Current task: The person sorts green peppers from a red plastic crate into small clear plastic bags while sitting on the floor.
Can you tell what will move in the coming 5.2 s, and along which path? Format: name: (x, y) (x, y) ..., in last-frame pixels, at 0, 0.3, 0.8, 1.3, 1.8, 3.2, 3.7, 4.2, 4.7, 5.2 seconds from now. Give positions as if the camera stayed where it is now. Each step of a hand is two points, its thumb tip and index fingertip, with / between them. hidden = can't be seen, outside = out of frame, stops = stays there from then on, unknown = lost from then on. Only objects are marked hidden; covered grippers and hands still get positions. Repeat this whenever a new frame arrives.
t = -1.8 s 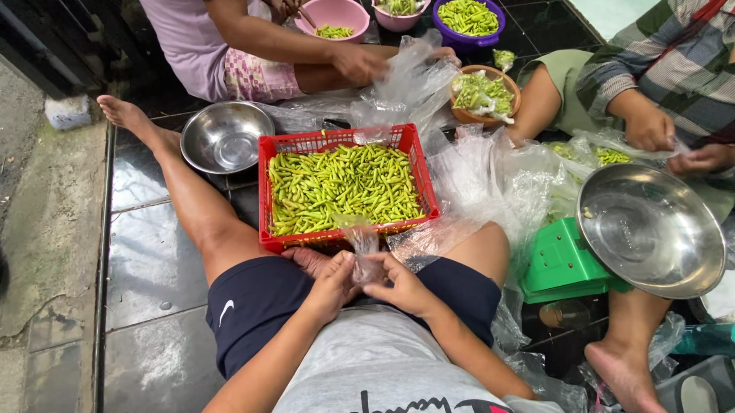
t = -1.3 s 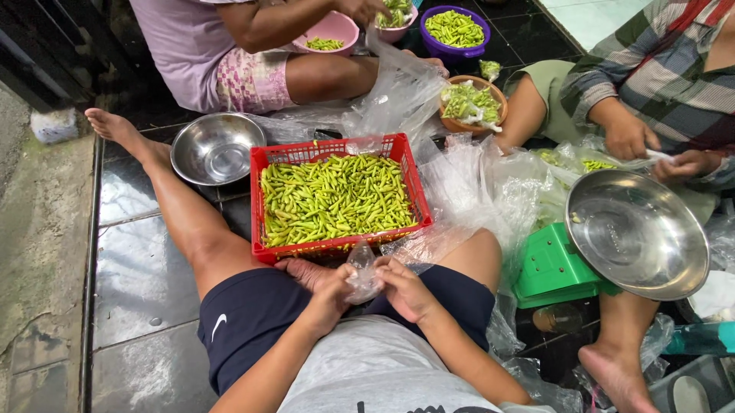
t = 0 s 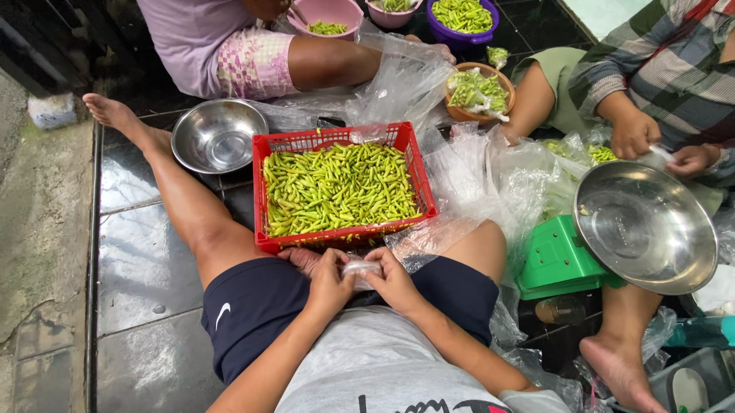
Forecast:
small clear plastic bag: (361, 272) (365, 275) (363, 262) (324, 198) (293, 191) (328, 186) (325, 189) (321, 187) (323, 185) (317, 178)
left hand: (352, 273)/(345, 260) (364, 281)/(357, 272) (356, 261)/(351, 262) (341, 212)/(325, 180) (312, 193)/(284, 175) (342, 198)/(318, 170) (342, 200)/(319, 172) (341, 193)/(319, 171) (337, 196)/(313, 171) (336, 187)/(311, 167)
right hand: (364, 275)/(367, 258) (373, 272)/(369, 248) (367, 266)/(363, 262) (343, 190)/(339, 185) (336, 193)/(336, 169) (360, 180)/(354, 169) (334, 184)/(320, 176) (328, 177)/(320, 177) (318, 196)/(319, 192) (330, 174)/(330, 169)

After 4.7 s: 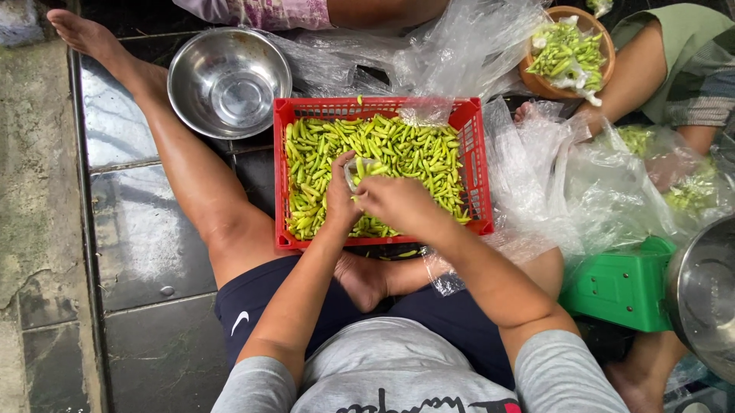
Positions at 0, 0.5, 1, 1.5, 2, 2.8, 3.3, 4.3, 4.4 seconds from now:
left hand: (376, 190)/(349, 155) (378, 182)/(348, 151) (380, 181)/(352, 151) (362, 171)/(360, 161) (363, 173)/(357, 180) (355, 187)/(350, 180) (352, 179)/(343, 172) (348, 174)/(344, 173) (346, 173)/(344, 174)
right hand: (359, 204)/(359, 197) (375, 175)/(376, 168) (386, 169)/(377, 163) (379, 169)/(375, 153) (375, 176)/(368, 169) (370, 185)/(362, 176) (372, 219)/(380, 178) (365, 167)/(360, 164) (354, 170)/(350, 164)

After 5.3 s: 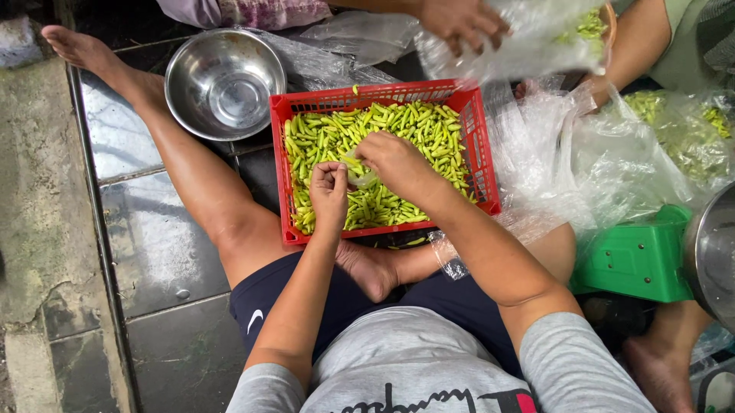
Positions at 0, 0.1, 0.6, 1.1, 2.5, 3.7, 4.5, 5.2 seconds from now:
small clear plastic bag: (359, 171) (358, 172) (359, 169) (357, 168) (353, 168) (356, 174) (366, 171) (394, 194)
left hand: (342, 166)/(340, 166) (343, 166)/(341, 166) (341, 167)/(339, 167) (336, 166)/(333, 166) (348, 170)/(339, 165) (350, 172)/(341, 164) (353, 164)/(343, 151) (392, 229)/(383, 199)
right hand: (363, 164)/(360, 157) (356, 162)/(355, 165) (368, 161)/(371, 146) (385, 173)/(391, 161) (367, 172)/(357, 173) (355, 171)/(341, 157) (384, 164)/(381, 147) (434, 149)/(434, 139)

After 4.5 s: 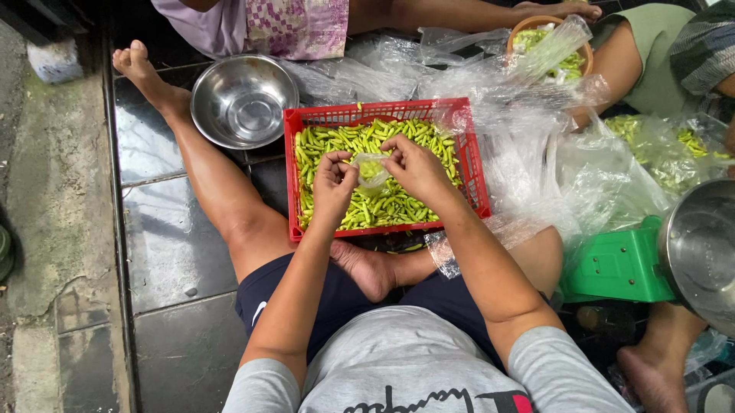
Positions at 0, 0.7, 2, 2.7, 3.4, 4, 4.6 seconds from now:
small clear plastic bag: (370, 172) (394, 192) (426, 236) (422, 255) (419, 253) (420, 261) (429, 262)
left hand: (358, 166)/(349, 155) (392, 227)/(384, 199) (404, 265)/(399, 241) (395, 280)/(396, 256) (417, 279)/(414, 257) (414, 282)/(406, 264) (416, 285)/(409, 270)
right hand: (385, 166)/(383, 150) (429, 148)/(429, 140) (509, 158)/(510, 150) (476, 196)/(468, 198) (454, 200)/(455, 198) (456, 219)/(444, 214) (478, 195)/(481, 210)

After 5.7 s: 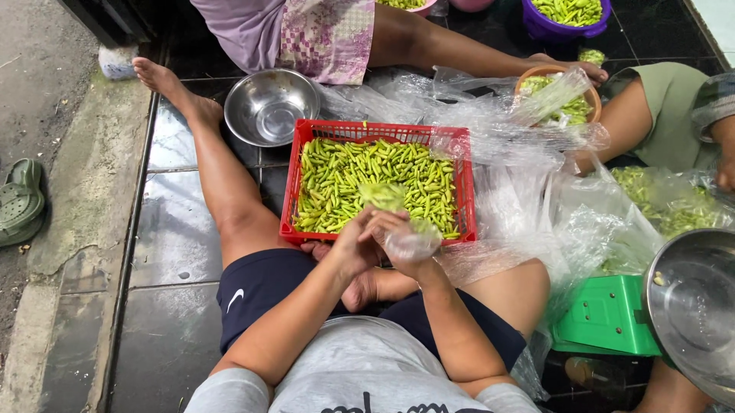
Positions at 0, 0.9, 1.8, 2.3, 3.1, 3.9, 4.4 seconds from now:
small clear plastic bag: (396, 218) (383, 253) (370, 232) (373, 243) (374, 253) (407, 234) (522, 172)
left hand: (372, 198)/(400, 212) (380, 268)/(378, 258) (361, 230)/(351, 194) (372, 244)/(378, 212) (368, 235)/(367, 215) (391, 227)/(390, 193) (375, 228)/(375, 209)
right hand: (369, 227)/(360, 231) (365, 243)/(370, 244) (376, 235)/(365, 221) (371, 239)/(372, 227) (374, 244)/(379, 239) (415, 237)/(414, 223) (536, 167)/(541, 169)

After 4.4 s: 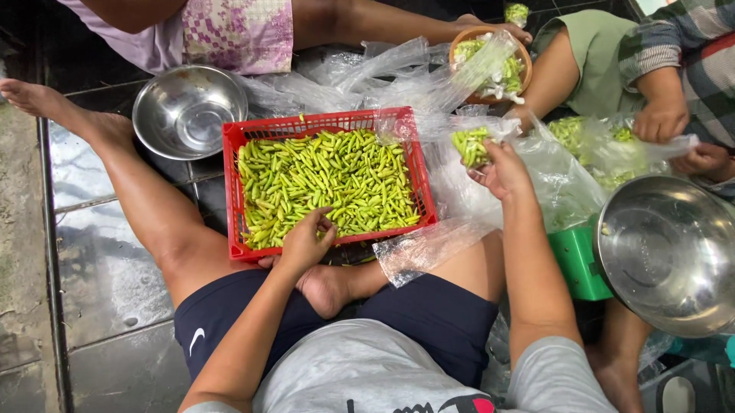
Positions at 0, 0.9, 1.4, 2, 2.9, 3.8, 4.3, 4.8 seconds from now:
small clear plastic bag: (472, 146) (366, 173) hidden hidden hidden hidden hidden hidden
bunch of clear plastic bags: (462, 174) (462, 174) (462, 174) (462, 166) (454, 133) (463, 152) (470, 161) (463, 163)
left hand: (335, 230)/(331, 210) (336, 235)/(334, 216) (337, 238)/(335, 221) (338, 236)/(337, 220) (340, 230)/(340, 218) (339, 185)/(335, 186) (349, 161)/(338, 154) (321, 125)/(321, 139)
right hand: (484, 139)/(489, 140) (370, 159)/(372, 166) (372, 41)/(394, 27) (437, 198)/(432, 188) (448, 145)/(454, 134) (461, 159)/(475, 146) (478, 168)/(522, 158) (440, 169)/(459, 153)

